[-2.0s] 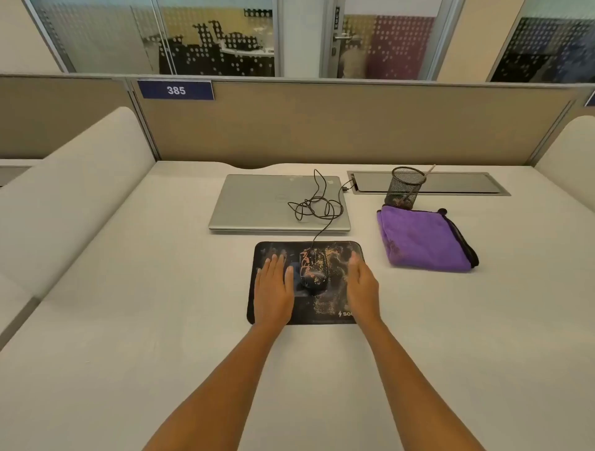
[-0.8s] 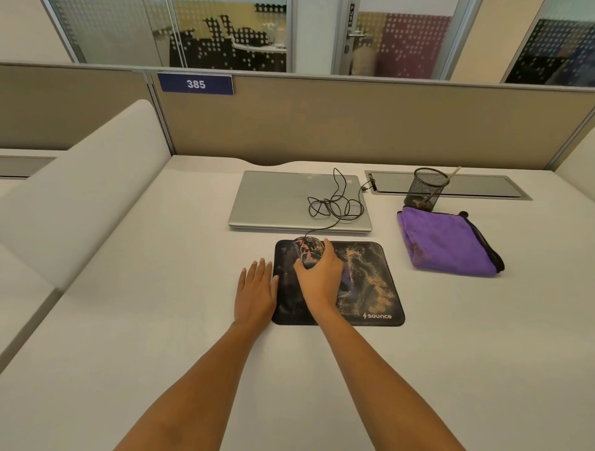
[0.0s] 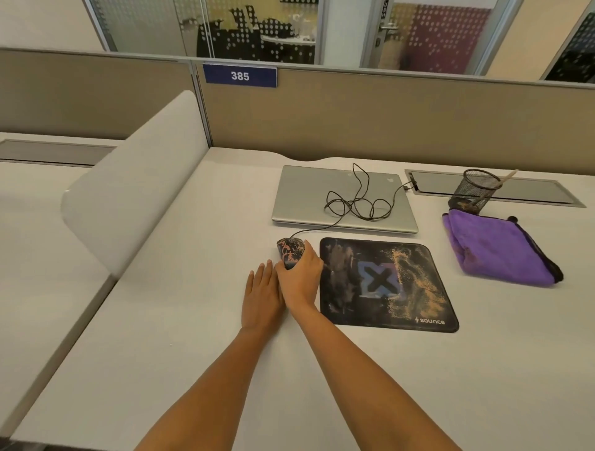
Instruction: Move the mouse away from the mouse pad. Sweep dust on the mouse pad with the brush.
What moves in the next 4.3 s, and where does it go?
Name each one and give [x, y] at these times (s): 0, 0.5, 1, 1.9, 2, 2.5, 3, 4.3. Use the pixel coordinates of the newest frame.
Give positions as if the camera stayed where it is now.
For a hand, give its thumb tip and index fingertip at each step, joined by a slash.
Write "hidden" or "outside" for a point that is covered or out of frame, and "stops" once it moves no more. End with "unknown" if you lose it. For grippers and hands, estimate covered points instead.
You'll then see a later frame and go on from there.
small wooden-handled brush: [491, 191] [491, 191] [491, 191] [491, 191] [491, 191] [491, 191] [486, 188] [456, 222]
left hand: [288, 285]/[276, 258] [291, 287]/[276, 259] [283, 282]/[274, 258] [379, 239]/[372, 218] [395, 233]/[387, 214] [423, 217]/[414, 200] [415, 221]/[406, 206] [396, 266]/[386, 245]
right hand: [279, 258]/[306, 240] [281, 259]/[305, 240] [278, 260]/[310, 238] [412, 229]/[434, 208] [434, 219]/[455, 201] [503, 173]/[532, 158] [508, 173]/[510, 168] [484, 216]/[481, 214]

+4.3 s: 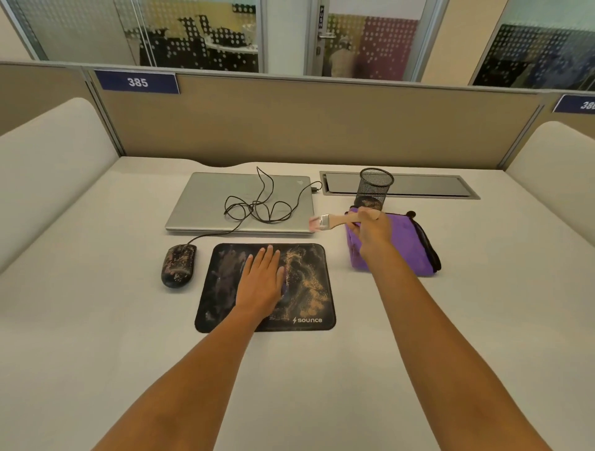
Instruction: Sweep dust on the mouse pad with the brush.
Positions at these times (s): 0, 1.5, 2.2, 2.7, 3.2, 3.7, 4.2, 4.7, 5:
small wooden-handled brush: [340, 219] [285, 246] [286, 230] [304, 233] [293, 238] [294, 241] [265, 252] [261, 253] [271, 240]
left hand: [279, 268]/[274, 247] [255, 308]/[252, 283] stops
right hand: [357, 213]/[358, 211] [276, 247]/[272, 244] [286, 217]/[291, 216] [307, 215]/[313, 218] [294, 216]/[300, 216] [297, 220]/[302, 220] [263, 252]/[258, 251] [257, 256]/[254, 253] [267, 244]/[264, 242]

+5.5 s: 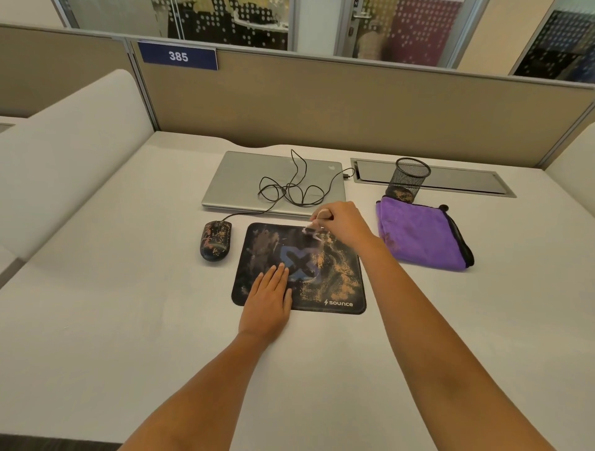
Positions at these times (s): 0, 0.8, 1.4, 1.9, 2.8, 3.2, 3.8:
small wooden-handled brush: [315, 222] [290, 234] [293, 241] [308, 231] [319, 213] [306, 221] [310, 219]
right hand: [315, 221]/[312, 219] [287, 234]/[285, 234] [291, 245]/[287, 243] [308, 237]/[305, 235] [319, 216]/[314, 214] [309, 222]/[306, 221] [314, 220]/[309, 220]

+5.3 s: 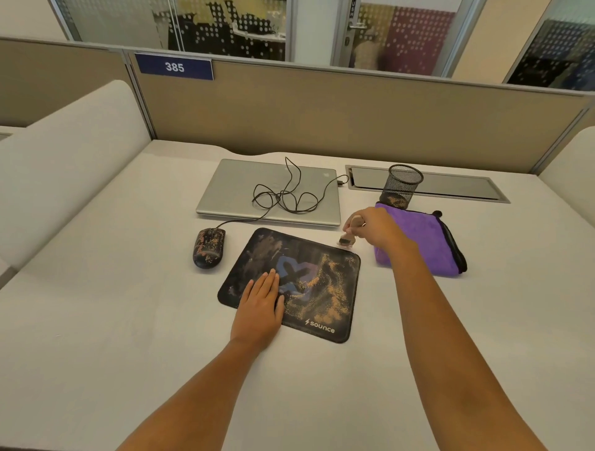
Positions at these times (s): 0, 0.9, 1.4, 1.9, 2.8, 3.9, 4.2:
small wooden-handled brush: [351, 232] [356, 243] [354, 252] [354, 254] [345, 239] [333, 249] [336, 231]
right hand: [349, 232]/[346, 231] [357, 241]/[352, 245] [354, 246]/[351, 248] [355, 250]/[352, 253] [345, 238]/[340, 240] [329, 245]/[327, 245] [332, 231]/[329, 233]

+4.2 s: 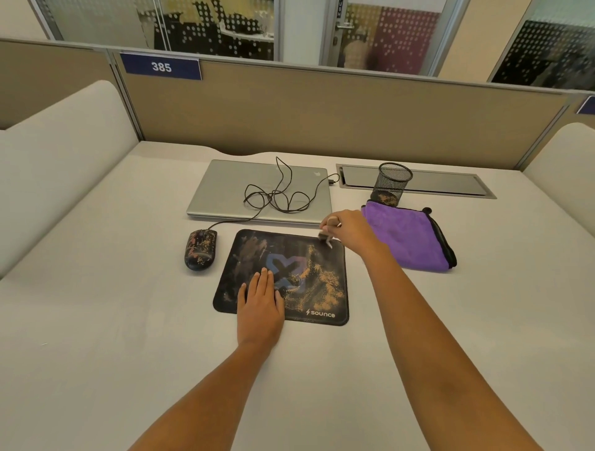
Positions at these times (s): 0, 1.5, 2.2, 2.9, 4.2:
small wooden-handled brush: [328, 230] [305, 230] [303, 244] [335, 228] [351, 261]
right hand: [324, 230]/[321, 231] [300, 230]/[298, 231] [302, 245]/[297, 247] [334, 226]/[329, 228] [354, 239]/[354, 243]

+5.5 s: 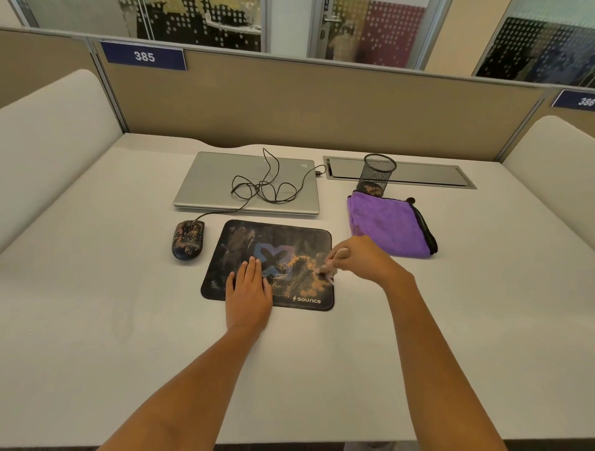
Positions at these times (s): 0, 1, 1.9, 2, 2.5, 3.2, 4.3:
small wooden-handled brush: [332, 263] [336, 265] [324, 255] [324, 240] [322, 239] [306, 228] [277, 255]
right hand: [330, 261]/[327, 262] [332, 262]/[330, 262] [324, 249]/[320, 251] [327, 236]/[320, 239] [320, 241]/[318, 241] [304, 228]/[300, 229] [278, 260]/[272, 261]

